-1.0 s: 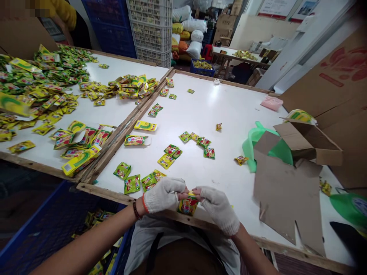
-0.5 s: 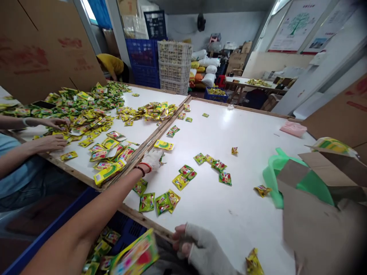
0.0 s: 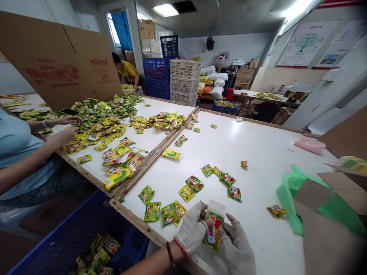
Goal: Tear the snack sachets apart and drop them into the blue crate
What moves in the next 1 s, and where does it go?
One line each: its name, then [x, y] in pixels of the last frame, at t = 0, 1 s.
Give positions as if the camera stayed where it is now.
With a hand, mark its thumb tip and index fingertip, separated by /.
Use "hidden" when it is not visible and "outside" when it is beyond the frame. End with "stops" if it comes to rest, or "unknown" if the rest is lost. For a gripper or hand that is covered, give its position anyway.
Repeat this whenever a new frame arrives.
yellow-green snack pack: [213, 227] [219, 254]
left hand: [210, 221]/[209, 211] [216, 229]/[211, 236]
right hand: [218, 225]/[224, 213] [225, 234]/[220, 236]

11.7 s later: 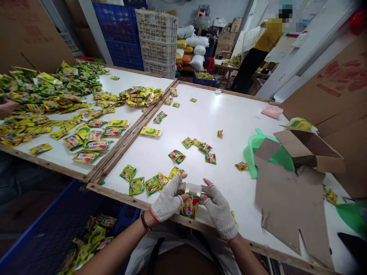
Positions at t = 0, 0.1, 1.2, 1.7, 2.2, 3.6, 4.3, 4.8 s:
yellow-green snack pack: [151, 131] [151, 131] [146, 131] [168, 139] [196, 195] [197, 206] [177, 199] hidden
yellow-green snack pack: [97, 145] [97, 145] [97, 145] [97, 145] [97, 145] [97, 145] [97, 145] [108, 136]
left hand: [188, 197]/[187, 180] [189, 196]/[190, 186] [160, 144]/[163, 138] [176, 149]/[176, 146] [191, 193]/[191, 190] [198, 195]/[196, 199] [158, 166]/[158, 156] [115, 142]/[110, 139]
right hand: [202, 195]/[202, 180] [202, 196]/[199, 186] [171, 217]/[168, 206] unknown

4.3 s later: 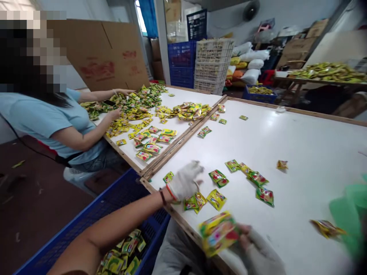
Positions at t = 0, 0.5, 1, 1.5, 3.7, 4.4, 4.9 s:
yellow-green snack pack: [153, 148] [163, 143] [234, 235] [230, 244] hidden hidden hidden
yellow-green snack pack: hidden hidden [155, 146] [155, 146] [159, 141] [245, 219] [252, 239]
left hand: [202, 184]/[202, 172] [168, 149]/[164, 145] [233, 230]/[231, 213] [233, 234]/[234, 231] [165, 146]/[160, 142] [239, 217]/[236, 198] [241, 235]/[239, 234]
right hand: [238, 243]/[229, 234] [221, 233]/[219, 222] [247, 240]/[247, 227] [246, 242]/[240, 230] [222, 237]/[218, 225] [245, 232]/[243, 223] [253, 245]/[256, 227]

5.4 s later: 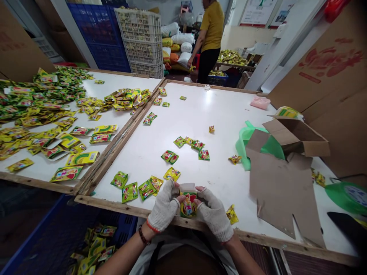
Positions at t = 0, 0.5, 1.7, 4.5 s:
left hand: [184, 196]/[179, 186] [185, 197]/[186, 195] [185, 196]/[186, 202] [179, 190]/[171, 182]
right hand: [197, 200]/[196, 189] [198, 199]/[195, 194] [197, 202]/[188, 198] [191, 191]/[191, 187]

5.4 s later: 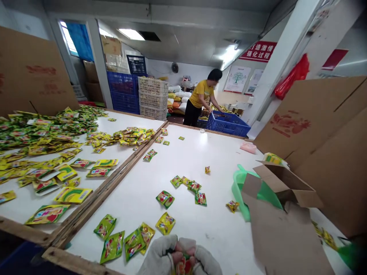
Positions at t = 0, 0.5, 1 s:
yellow-green snack pack: [184, 264] [184, 268] [185, 273]

